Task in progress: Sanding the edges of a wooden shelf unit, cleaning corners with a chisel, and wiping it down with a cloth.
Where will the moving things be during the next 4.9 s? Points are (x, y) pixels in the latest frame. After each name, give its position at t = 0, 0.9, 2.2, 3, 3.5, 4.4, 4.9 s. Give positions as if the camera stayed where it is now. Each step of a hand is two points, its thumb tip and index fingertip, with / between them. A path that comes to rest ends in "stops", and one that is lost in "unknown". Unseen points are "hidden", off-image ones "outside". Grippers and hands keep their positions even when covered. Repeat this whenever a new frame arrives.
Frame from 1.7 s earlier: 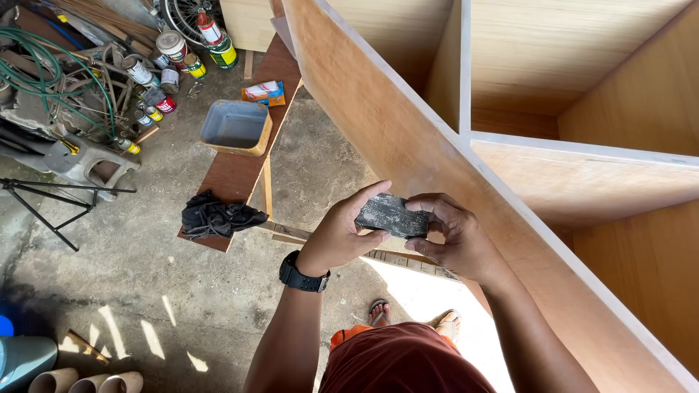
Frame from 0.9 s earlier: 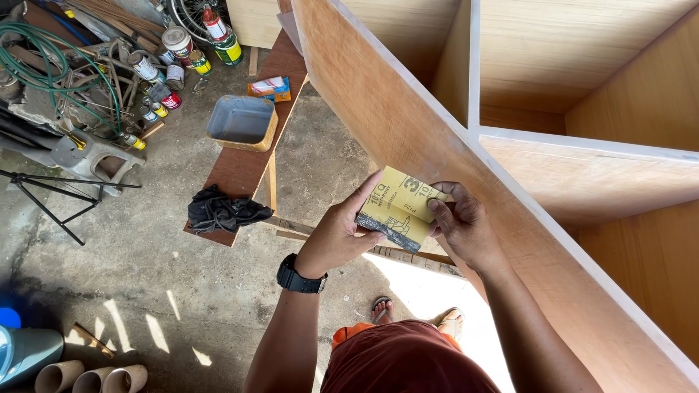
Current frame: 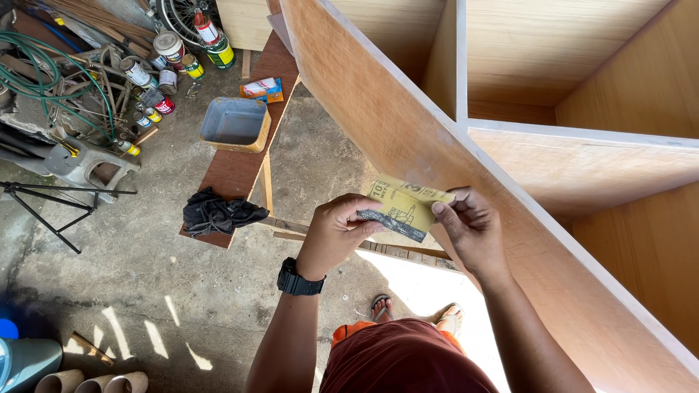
folded dark sandpaper with yellow backing: (405, 209) (417, 213) (395, 207) (391, 205) (410, 228) (419, 167) (434, 185)
left hand: (381, 225)/(382, 207) (375, 221)/(367, 182) (380, 220)/(373, 180) (385, 217)/(365, 165) (425, 239)/(429, 238) (421, 170)/(420, 152) (435, 190)/(431, 166)
right hand: (437, 205)/(439, 202) (434, 198)/(443, 198) (418, 220)/(419, 207) (427, 208)/(432, 190) (438, 207)/(428, 200) (512, 205)/(510, 192) (514, 241)/(523, 196)

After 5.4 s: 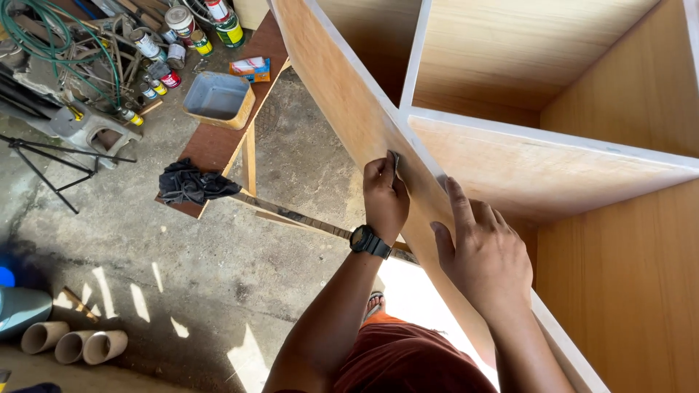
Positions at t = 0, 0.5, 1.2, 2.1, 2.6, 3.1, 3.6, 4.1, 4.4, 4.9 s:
folded dark sandpaper with yellow backing: (394, 166) (387, 151) (386, 154) (390, 171) (389, 173) (384, 166) (390, 172) (381, 161) (380, 161) (387, 173)
left hand: (391, 175)/(390, 150) (380, 155)/(381, 132) (378, 159)/(382, 138) (387, 172)/(385, 153) (385, 175)/(384, 156) (379, 171)/(379, 150) (383, 177)/(386, 157) (374, 166)/(381, 148) (376, 166)/(377, 147) (383, 171)/(385, 156)

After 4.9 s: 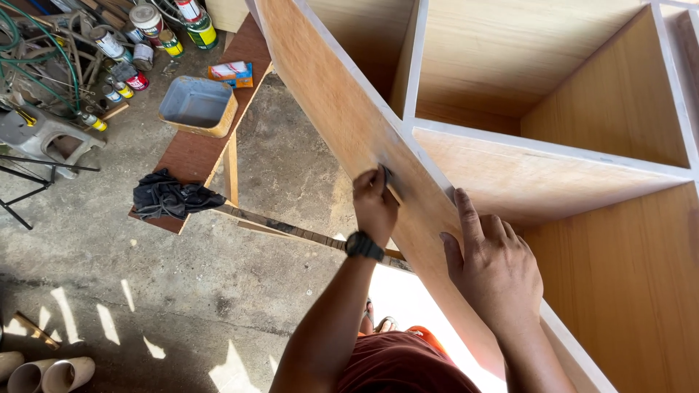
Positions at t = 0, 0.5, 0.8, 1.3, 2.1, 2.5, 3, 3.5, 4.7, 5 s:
folded dark sandpaper with yellow backing: (387, 181) (389, 191) (382, 193) (377, 195) (383, 178) (380, 175) (385, 183) (376, 176) (388, 194) (385, 192)
left hand: (382, 179)/(384, 164) (387, 195)/(384, 173) (379, 186)/(385, 176) (383, 180)/(380, 181) (381, 176)/(385, 170) (377, 168)/(379, 172) (382, 172)/(385, 185) (370, 161)/(374, 169) (385, 175)/(383, 200) (381, 170)/(386, 176)

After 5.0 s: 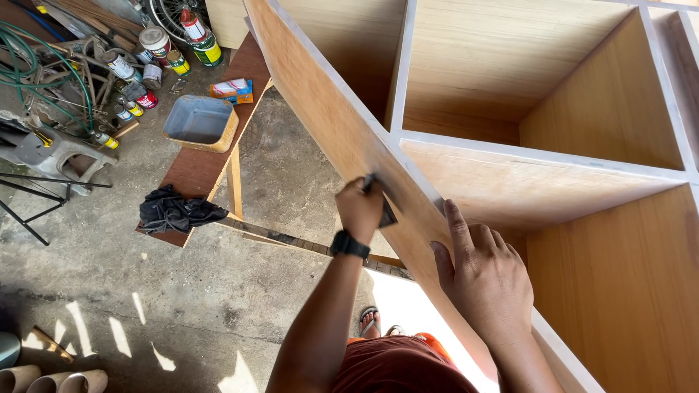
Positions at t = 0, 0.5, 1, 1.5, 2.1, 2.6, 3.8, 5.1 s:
left hand: (376, 182)/(382, 188) (372, 178)/(377, 182) (378, 184)/(384, 191) (369, 179)/(375, 182) (370, 181)/(370, 196) (373, 180)/(376, 193) (374, 179)/(379, 188) (370, 185)/(366, 202)

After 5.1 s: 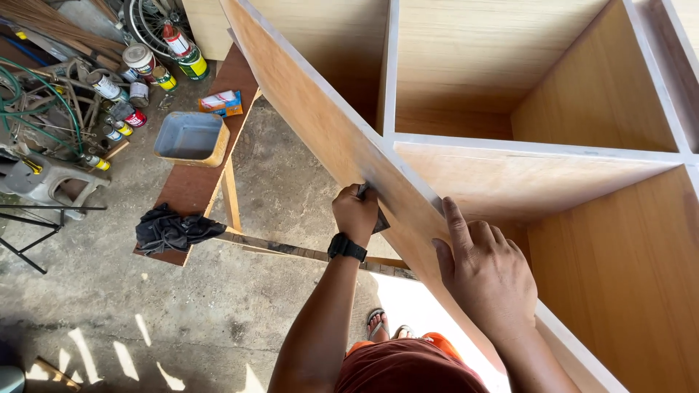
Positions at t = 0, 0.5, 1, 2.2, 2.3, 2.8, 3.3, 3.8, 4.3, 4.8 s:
left hand: (366, 190)/(364, 207) (370, 182)/(375, 190) (366, 182)/(365, 199) (368, 188)/(371, 193) (367, 187)/(370, 194) (368, 190)/(373, 198) (369, 191)/(375, 204) (365, 188)/(367, 203) (369, 191)/(372, 206) (362, 184)/(364, 198)

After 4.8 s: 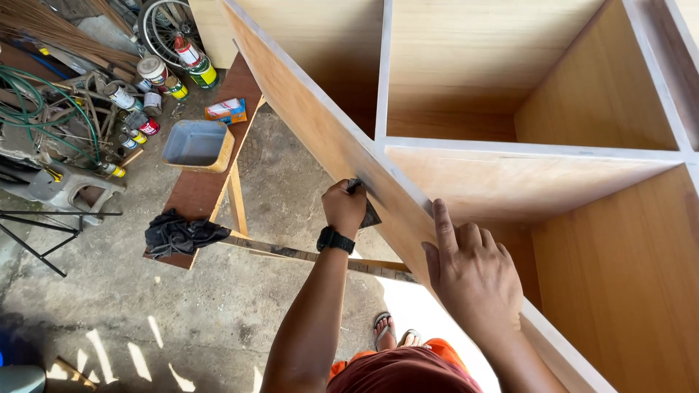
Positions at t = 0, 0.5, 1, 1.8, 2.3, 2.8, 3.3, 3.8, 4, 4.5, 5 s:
folded dark sandpaper with yellow backing: (367, 207) (373, 213) (371, 210) (368, 208) (368, 206) (371, 212) (359, 195) (389, 243) (381, 241) (354, 248) (371, 220)
left hand: (358, 187)/(360, 201) (365, 192)/(366, 207) (361, 191)/(365, 205) (361, 188)/(369, 196) (358, 186)/(356, 203) (362, 193)/(368, 198) (349, 176)/(354, 183) (387, 231)/(389, 237) (377, 227)/(372, 242) (351, 234)/(345, 249) (361, 208)/(362, 215)

